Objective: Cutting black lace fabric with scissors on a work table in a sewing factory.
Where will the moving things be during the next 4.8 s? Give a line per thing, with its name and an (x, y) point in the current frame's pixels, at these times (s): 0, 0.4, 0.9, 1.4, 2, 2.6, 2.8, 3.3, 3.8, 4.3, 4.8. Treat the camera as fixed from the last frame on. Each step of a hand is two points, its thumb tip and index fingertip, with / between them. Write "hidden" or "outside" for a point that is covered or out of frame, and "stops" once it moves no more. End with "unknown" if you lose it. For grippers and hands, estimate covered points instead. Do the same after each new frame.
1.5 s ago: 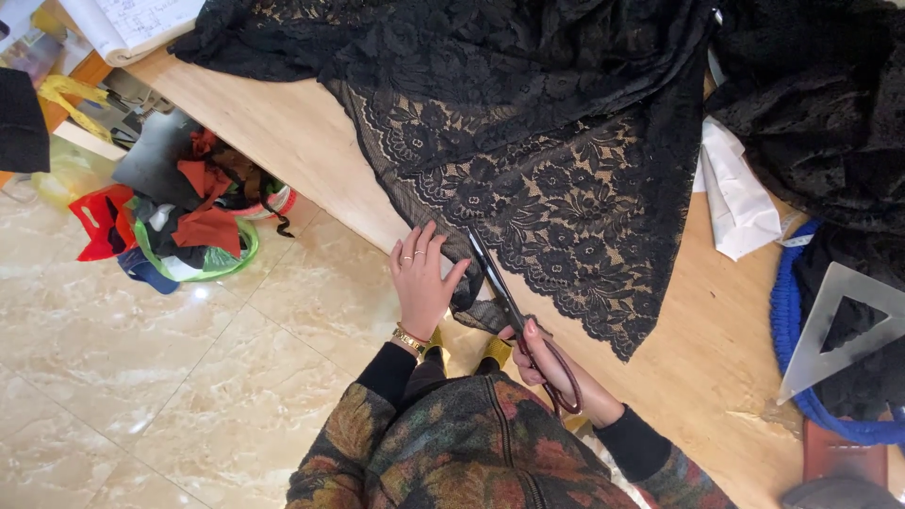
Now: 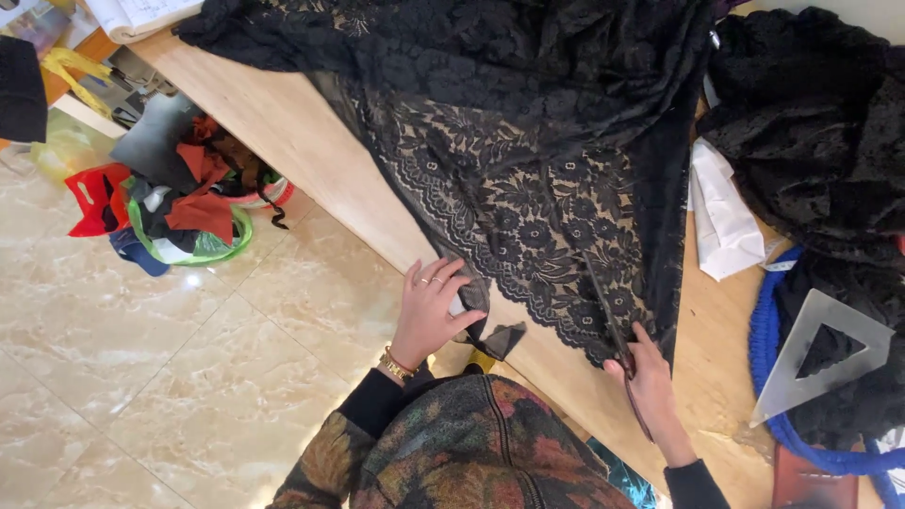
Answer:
large tailor's scissors: (622, 351) (574, 344) (596, 339) (592, 323) (591, 320) (580, 341) (577, 343) (578, 349) (552, 373) (498, 367) (487, 360)
left hand: (485, 311)/(471, 282) (485, 303)/(466, 293) (495, 314)/(491, 299) (497, 313)/(489, 299) (497, 314)/(490, 301) (480, 307)/(481, 306) (480, 309)/(480, 308) (481, 311)/(480, 309) (467, 307)/(472, 310) (453, 304)/(455, 308) (448, 300)/(448, 307)
right hand: (605, 361)/(622, 356) (575, 362)/(576, 368) (611, 351)/(590, 367) (602, 329)/(605, 351) (596, 329)/(591, 340) (599, 336)/(591, 368) (592, 337)/(582, 367) (586, 346)/(581, 370) (563, 374)/(535, 406) (502, 378)/(481, 378) (495, 373)/(469, 375)

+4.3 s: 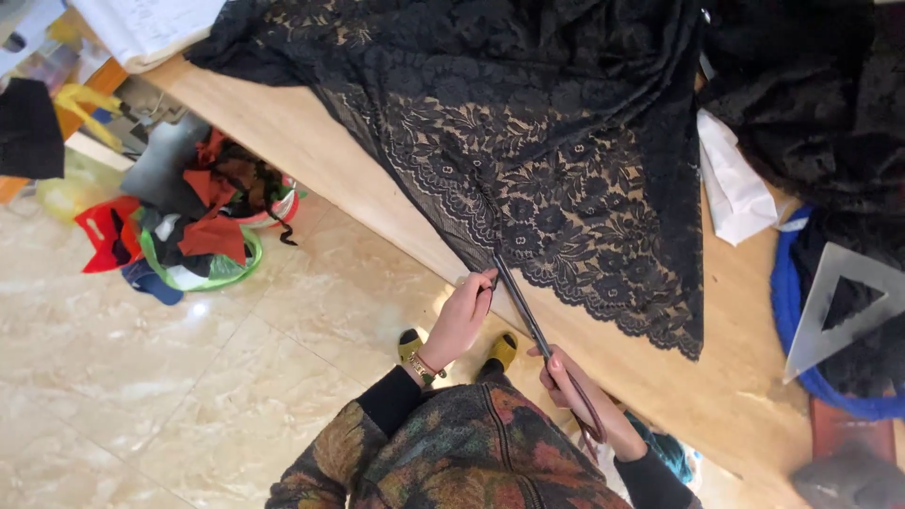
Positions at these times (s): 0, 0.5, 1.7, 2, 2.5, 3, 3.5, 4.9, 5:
large tailor's scissors: (542, 346) (530, 341) (538, 341) (565, 330) (581, 294) (581, 287) (571, 300) (526, 318) (521, 317)
black floral lace fabric: (552, 130) (545, 125) (544, 123) (543, 124) (542, 114) (540, 112) (540, 108) (531, 120) (532, 118)
left hand: (488, 291)/(490, 295) (484, 288)/(484, 295) (481, 288)/(482, 293) (481, 294)/(483, 292) (481, 296)/(481, 296) (490, 296)/(483, 293) (477, 270)/(452, 246) (471, 277)/(449, 259) (469, 278)/(449, 258)
right hand: (549, 355)/(524, 359) (541, 352)/(513, 358) (551, 347)/(521, 356) (571, 334)/(580, 363) (586, 290)/(581, 315) (584, 293)/(568, 303) (583, 292)/(563, 326) (539, 314)/(504, 329) (532, 316)/(499, 328)

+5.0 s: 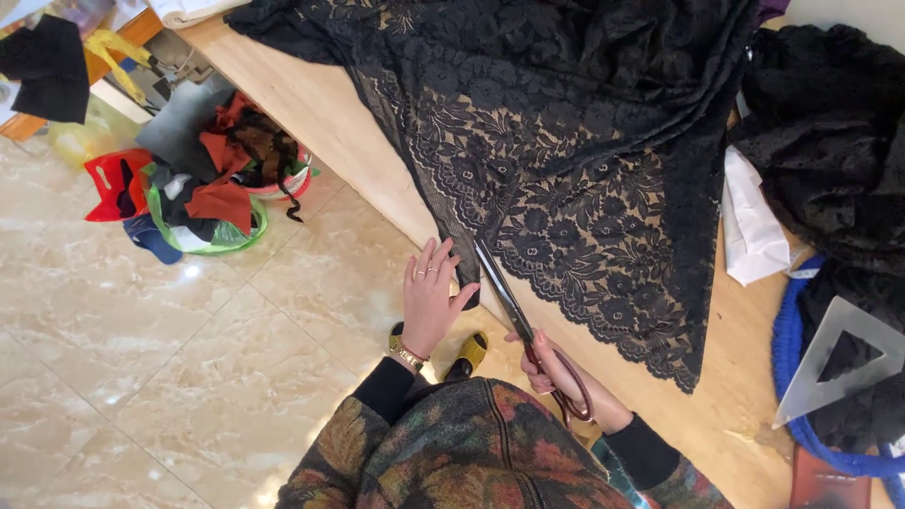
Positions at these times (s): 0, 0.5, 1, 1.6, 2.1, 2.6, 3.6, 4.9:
large tailor's scissors: (525, 331) (506, 335) (497, 334) (502, 337) (511, 334) (533, 324) (559, 283) (613, 353)
left hand: (478, 284)/(460, 261) (467, 289)/(459, 265) (464, 296)/(458, 267) (464, 297)/(460, 268) (463, 295)/(459, 268) (461, 293)/(455, 269) (462, 287)/(453, 272) (509, 312)/(510, 289)
right hand: (537, 331)/(501, 338) (518, 340)/(485, 345) (510, 342)/(476, 344) (522, 341)/(479, 348) (530, 313)/(510, 368) (544, 318)/(534, 353) (558, 293)/(547, 295) (595, 364)/(600, 350)

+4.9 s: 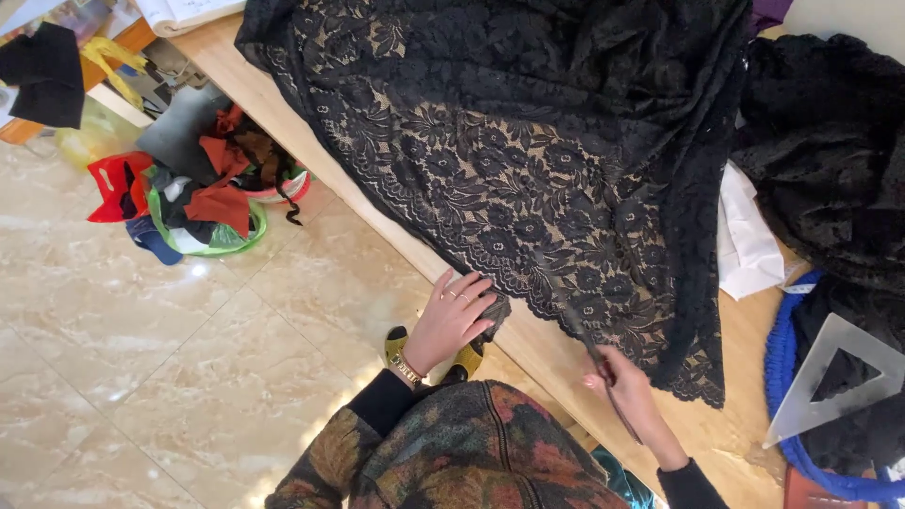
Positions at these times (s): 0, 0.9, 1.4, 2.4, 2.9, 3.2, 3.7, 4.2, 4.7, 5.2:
large tailor's scissors: (601, 365) (596, 374) (586, 370) (552, 374) (535, 375) (532, 373) (551, 370) (579, 348) (581, 324) (581, 317)
left hand: (493, 321)/(495, 298) (491, 322)/(491, 317) (491, 320)/(491, 316) (488, 319)/(490, 315) (484, 321)/(486, 319) (482, 321)/(485, 318) (480, 322)/(479, 319) (485, 294)/(474, 271) (485, 296)/(471, 264) (485, 297)/(473, 264)
right hand: (582, 376)/(588, 360) (614, 389)/(600, 410) (593, 385)/(574, 382) (557, 384)/(530, 387) (545, 380)/(513, 387) (540, 384)/(511, 388) (555, 382)/(561, 405) (588, 351)/(589, 382) (588, 331)/(568, 341) (583, 331)/(570, 317)

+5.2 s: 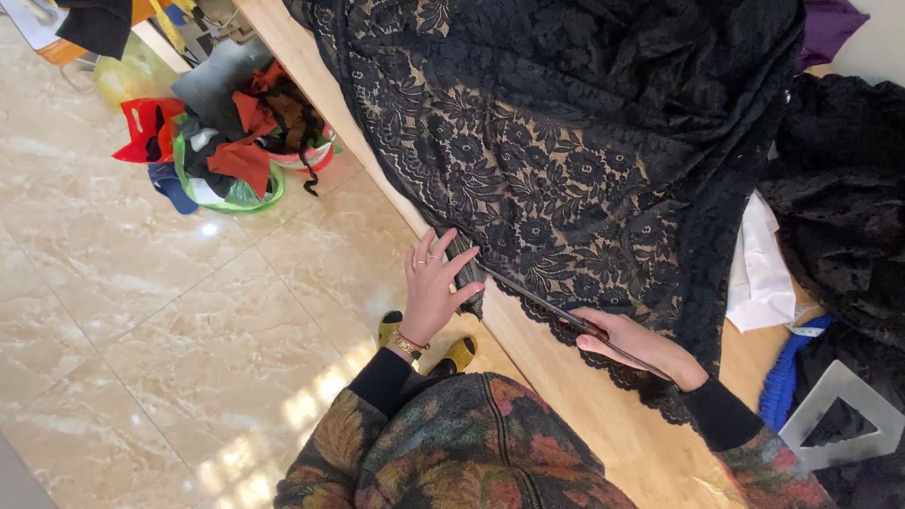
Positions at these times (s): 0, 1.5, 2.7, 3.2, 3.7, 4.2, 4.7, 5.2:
large tailor's scissors: (575, 322) (552, 343) (504, 346) (493, 343) (488, 344) (492, 343) (559, 311) (643, 357)
black floral lace fabric: (577, 139) (567, 142) (556, 136) (554, 134) (553, 132) (552, 131) (556, 137) (575, 147)
left hand: (483, 287)/(477, 251) (481, 289)/(459, 244) (473, 292)/(452, 267) (472, 293)/(451, 255) (468, 293)/(454, 258) (465, 287)/(453, 257) (457, 255)/(454, 245) (505, 277)/(505, 232)
right hand: (576, 337)/(565, 322) (556, 342)/(535, 359) (509, 354)/(482, 356) (495, 352)/(472, 352) (486, 352)/(465, 351) (491, 352)/(471, 353) (543, 333)/(564, 331) (621, 356)/(637, 364)

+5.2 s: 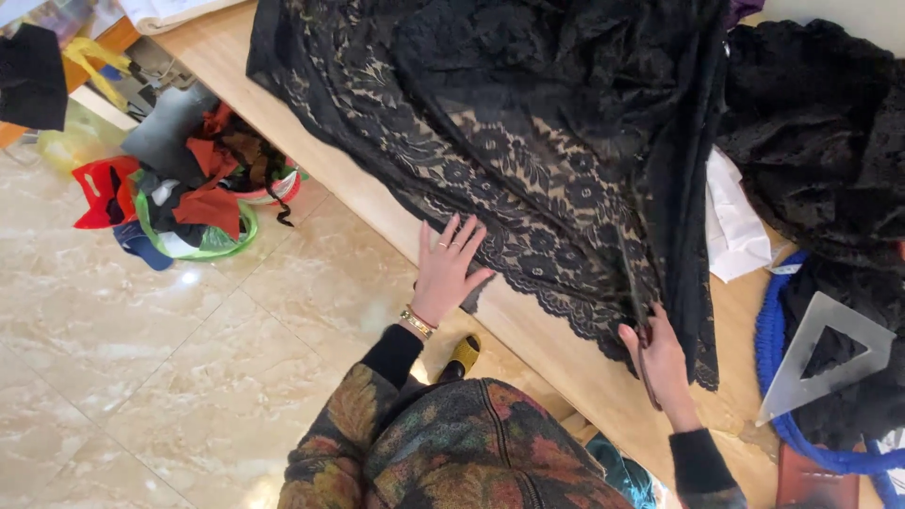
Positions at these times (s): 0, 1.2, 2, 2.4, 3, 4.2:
large tailor's scissors: (641, 322) (521, 238) (565, 352) (568, 339) (577, 319) (551, 336)
left hand: (495, 272)/(486, 229) (442, 192)/(433, 157) (472, 287)/(470, 282) (469, 288)/(469, 288) (472, 288)/(469, 287) (466, 292)/(461, 292)
right hand: (620, 326)/(636, 330) (507, 253)/(521, 252) (574, 360)/(576, 389) (579, 346)/(572, 378) (580, 337)/(573, 320) (565, 343)/(551, 358)

